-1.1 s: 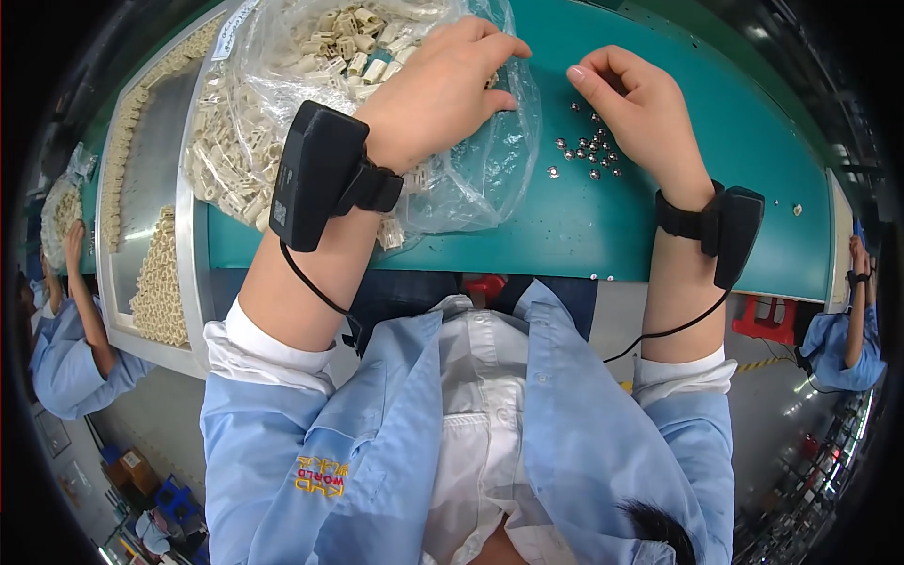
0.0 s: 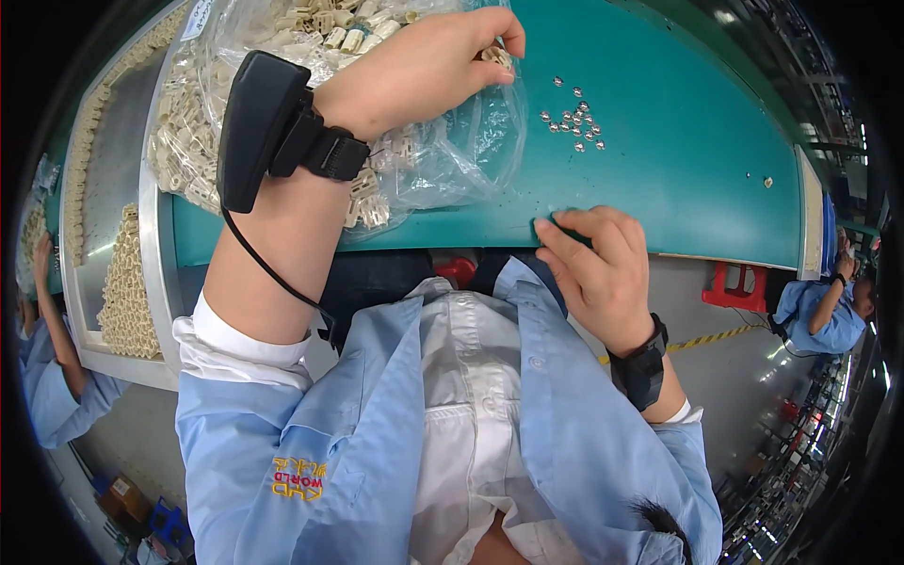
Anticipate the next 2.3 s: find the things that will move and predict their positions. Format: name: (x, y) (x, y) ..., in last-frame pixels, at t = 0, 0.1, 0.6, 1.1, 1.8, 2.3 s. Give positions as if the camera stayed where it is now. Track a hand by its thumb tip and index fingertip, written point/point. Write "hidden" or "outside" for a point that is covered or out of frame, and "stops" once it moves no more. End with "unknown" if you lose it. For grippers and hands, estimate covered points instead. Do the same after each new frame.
small cream plastic housing: (496, 58) (499, 56) (521, 44) (532, 53) (532, 77) (553, 65)
left hand: (521, 69)/(516, 61) (524, 70)/(518, 63) (526, 65)/(537, 38) (536, 69)/(539, 48) (542, 84)/(539, 75) (550, 68)/(573, 42)
right hand: (550, 254)/(548, 221) (549, 255)/(547, 228) (597, 146)/(593, 126) (576, 44)/(558, 28) (555, 82)/(550, 70) (590, 54)/(561, 41)

